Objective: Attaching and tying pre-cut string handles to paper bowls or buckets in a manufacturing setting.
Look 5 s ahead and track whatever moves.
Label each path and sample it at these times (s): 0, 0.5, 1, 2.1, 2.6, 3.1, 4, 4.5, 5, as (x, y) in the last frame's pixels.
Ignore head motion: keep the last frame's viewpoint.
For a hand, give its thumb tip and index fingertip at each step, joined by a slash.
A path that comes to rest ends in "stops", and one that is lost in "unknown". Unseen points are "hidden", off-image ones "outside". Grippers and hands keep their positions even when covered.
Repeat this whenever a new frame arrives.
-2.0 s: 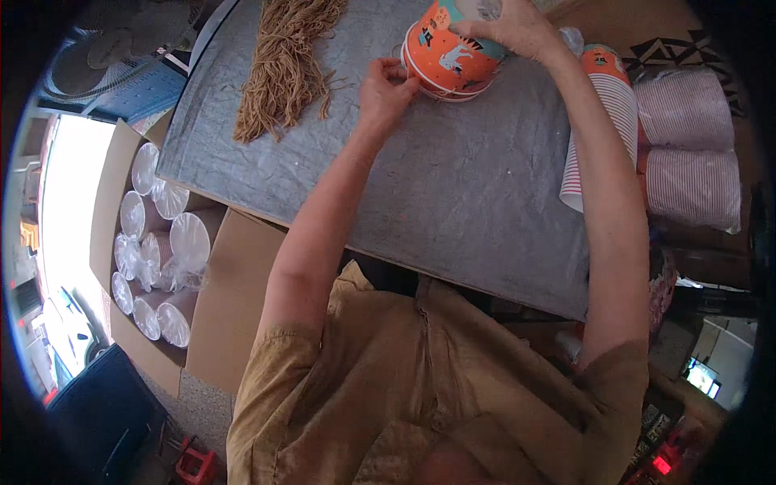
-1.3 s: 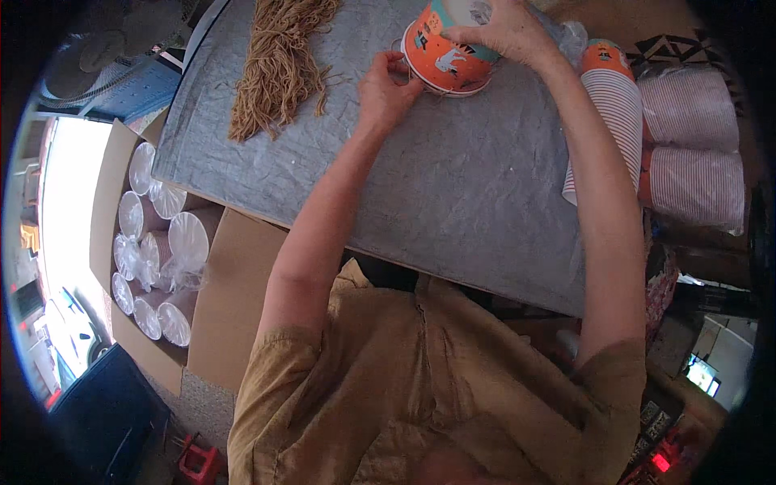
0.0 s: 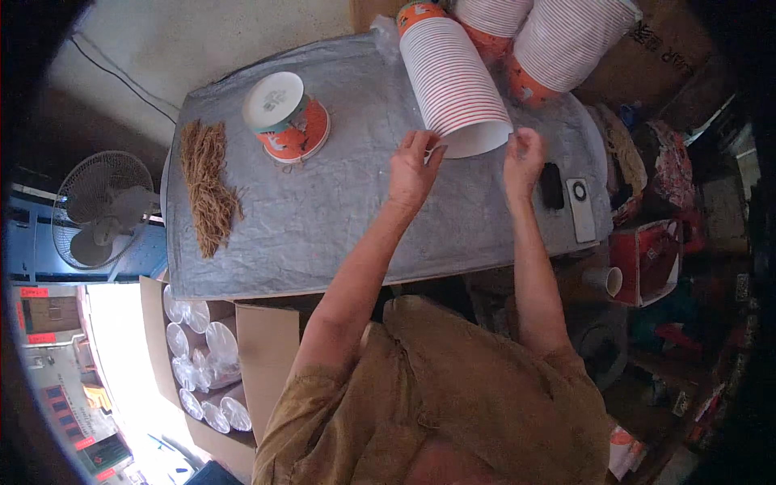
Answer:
orange and teal paper bucket: (469, 133) (471, 133) (464, 193) (358, 201) (363, 197) (334, 232) stops
piece of tan string: hidden hidden hidden hidden hidden (303, 253) (339, 279) (346, 281) (409, 270)
left hand: (442, 148)/(438, 138) (437, 147)/(434, 141) (408, 192)/(398, 175) (274, 230)/(272, 224) (248, 192)/(246, 190) (386, 296)/(385, 286) (375, 283)/(376, 270) (380, 286)/(384, 286) (349, 275)/(354, 268)
right hand: (515, 135)/(525, 129) (505, 133)/(512, 138) (496, 238)/(519, 162) (403, 244)/(413, 206) (415, 236)/(421, 209) (413, 256)/(397, 251) (392, 287)/(394, 284) (402, 284)/(401, 281) (412, 269)/(416, 269)

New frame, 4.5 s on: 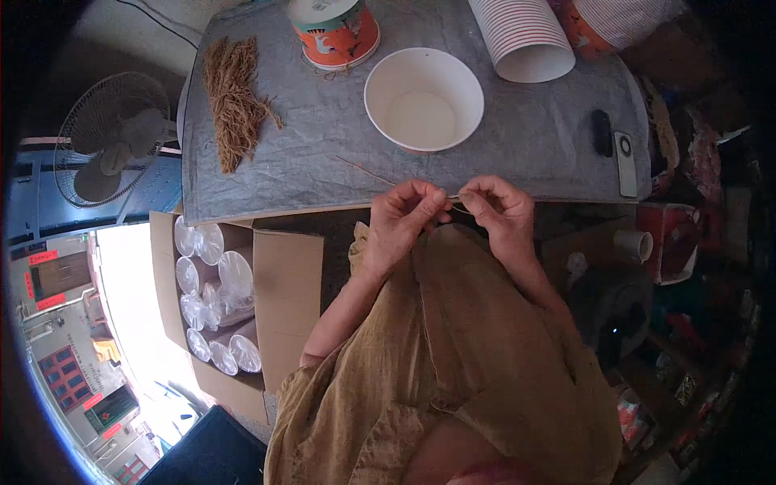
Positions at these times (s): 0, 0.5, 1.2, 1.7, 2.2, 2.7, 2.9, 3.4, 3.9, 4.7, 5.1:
orange and teal paper bucket: (423, 99) (423, 99) (428, 165) (427, 165) (429, 138) (404, 121) (408, 120) (413, 120) (411, 103) (413, 100) (404, 100)
piece of tan string: (400, 188) (482, 175) (452, 200) (453, 202) (452, 176) (460, 164) (462, 171) (449, 167) (448, 157) (461, 147) (462, 145)
left hand: (439, 196)/(443, 198) (400, 185)/(408, 176) (415, 221)/(422, 208) (418, 218)/(425, 208) (422, 196)/(441, 180) (411, 175)/(433, 160) (418, 172)/(436, 160) (415, 174)/(436, 161) (426, 145)/(445, 124) (450, 141)/(451, 160) (448, 146)/(450, 158)
right hand: (467, 195)/(464, 192) (486, 174)/(489, 175) (454, 194)/(458, 199) (455, 197)/(459, 201) (455, 168)/(464, 175) (471, 165)/(472, 153) (447, 180)/(446, 179) (453, 169)/(448, 176) (466, 177)/(471, 181) (467, 160)/(472, 148) (477, 147)/(475, 143)

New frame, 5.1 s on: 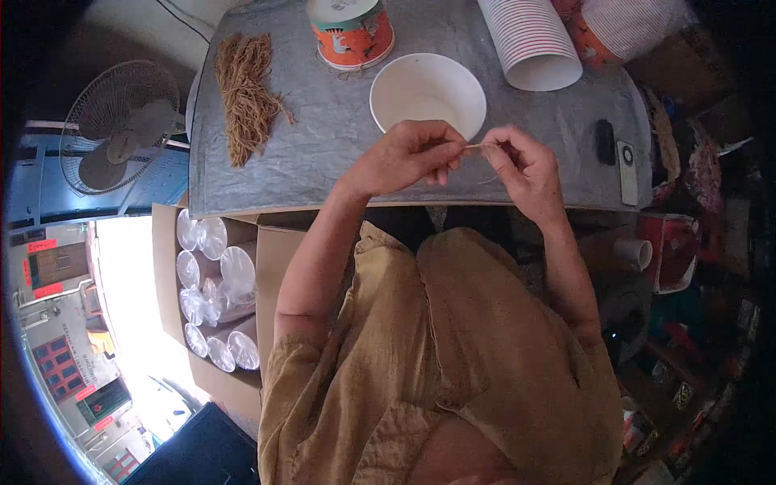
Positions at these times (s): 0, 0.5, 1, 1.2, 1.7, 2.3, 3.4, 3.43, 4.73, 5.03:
piece of tan string: (474, 147) (471, 149) (463, 148) (461, 149) (458, 145) (462, 149) (461, 156) (460, 158) (465, 157) (466, 154)
left hand: (461, 147)/(462, 158) (454, 156)/(461, 154) (452, 157)/(455, 142) (447, 157)/(448, 144) (441, 145)/(443, 144) (449, 152)/(450, 150) (449, 159)/(450, 155) (450, 160)/(450, 156) (452, 157)/(450, 153) (455, 158)/(457, 155)
right hand: (488, 149)/(486, 145) (484, 137)/(478, 138) (470, 143)/(468, 149) (469, 145)/(466, 150) (468, 159)/(469, 149) (465, 158)/(466, 156) (466, 156)/(460, 155) (465, 157)/(459, 156) (472, 148)/(469, 153) (475, 141)/(472, 145)

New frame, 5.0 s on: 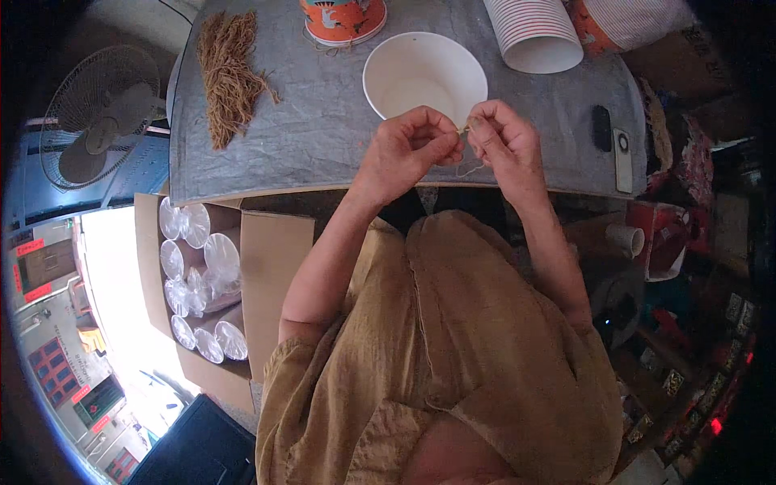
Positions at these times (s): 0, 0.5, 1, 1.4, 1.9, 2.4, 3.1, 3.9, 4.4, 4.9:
orange and teal paper bucket: (424, 80) (425, 75) (422, 84) (422, 92) (416, 74) (421, 76) (421, 76) (421, 76) (415, 88) (432, 130)
piece of tan string: (463, 133) (466, 127) (471, 143) (489, 140) (515, 99) (528, 129) (459, 163) (533, 82) (441, 76) (445, 136)
left hand: (452, 136)/(453, 134) (454, 135)/(459, 125) (452, 154)/(452, 142) (449, 154)/(448, 139) (447, 138)/(448, 121) (441, 178)/(442, 181) (441, 169)/(434, 162) (370, 123)/(372, 102) (394, 148)/(394, 136) (409, 193)/(415, 182)
right hand: (473, 120)/(470, 124) (473, 112)/(470, 113) (491, 146)/(493, 151) (519, 146)/(519, 141) (537, 139)/(519, 107) (555, 137)/(536, 118) (473, 152)/(459, 150) (535, 44)/(532, 37) (438, 103)/(442, 108) (445, 163)/(451, 167)

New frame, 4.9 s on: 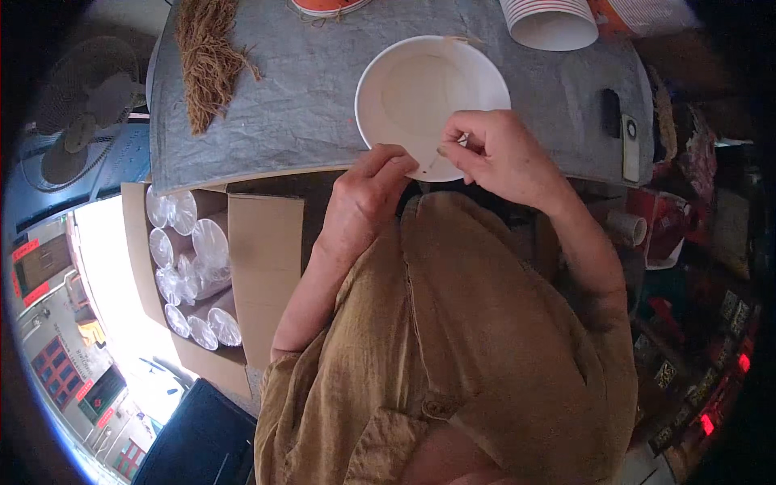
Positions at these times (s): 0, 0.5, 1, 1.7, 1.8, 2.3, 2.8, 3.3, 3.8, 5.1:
orange and teal paper bucket: (432, 108) (434, 111) (437, 111) (415, 82) (416, 82) (428, 74) (436, 74) (431, 61) (424, 59) (432, 65)
piece of tan string: (446, 115) (442, 118) (442, 112) (415, 88) (421, 85) (437, 101) (447, 85) (452, 67) (453, 53) (457, 61)
left hand: (405, 178)/(412, 167) (406, 180)/(415, 170) (409, 179)/(420, 168) (425, 149)/(436, 137) (425, 147)/(436, 136) (422, 140)/(420, 130) (439, 130)/(438, 134) (447, 105)/(452, 114) (427, 102)/(437, 107) (421, 118)/(422, 114)
right hand: (446, 146)/(452, 150) (445, 152)/(451, 152) (445, 158)/(448, 154) (454, 156)/(446, 152) (448, 154)/(441, 151) (467, 145)/(465, 140) (471, 103)/(470, 100) (467, 99)/(460, 93) (460, 86)/(460, 88) (440, 87)/(439, 96)

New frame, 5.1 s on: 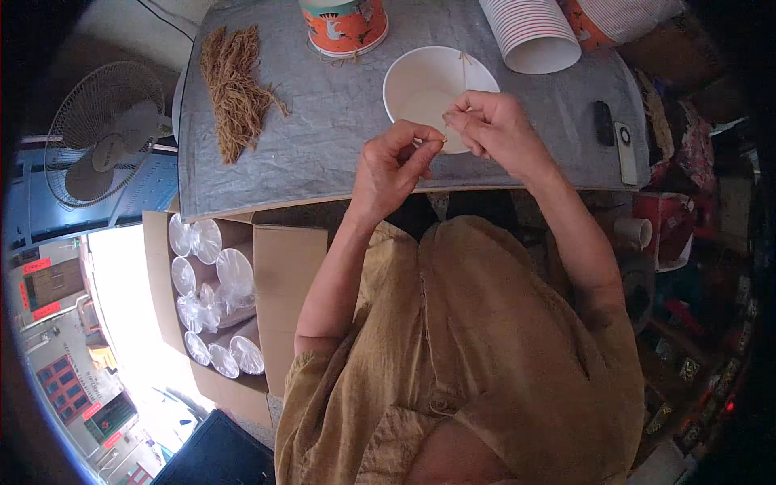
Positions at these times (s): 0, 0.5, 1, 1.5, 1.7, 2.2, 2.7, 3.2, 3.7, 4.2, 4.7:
orange and teal paper bucket: (441, 98) (451, 100) (447, 103) (447, 102) (451, 102) (452, 102) (452, 102) (453, 101) (454, 102) (463, 105) (464, 107)
piece of tan string: (462, 93) (470, 97) (475, 81) (474, 86) (475, 87) (468, 103) (469, 104) (468, 102) (473, 104) (482, 103) (482, 104)
left hand: (435, 145)/(436, 142) (434, 139)/(429, 131) (429, 137)/(426, 133) (425, 128)/(428, 121) (432, 131)/(435, 126) (435, 131)/(437, 130) (435, 135)/(438, 131) (437, 132)/(439, 130) (444, 140)/(446, 134) (442, 140)/(444, 138) (443, 143)/(440, 139)
right hand: (449, 117)/(449, 125) (441, 124)/(445, 135) (443, 117)/(444, 130) (458, 136)/(458, 126) (455, 134)/(450, 122) (455, 136)/(453, 129) (455, 138)/(452, 131) (457, 136)/(456, 133) (461, 135)/(458, 134) (456, 132)/(453, 134) (456, 141)/(456, 139)

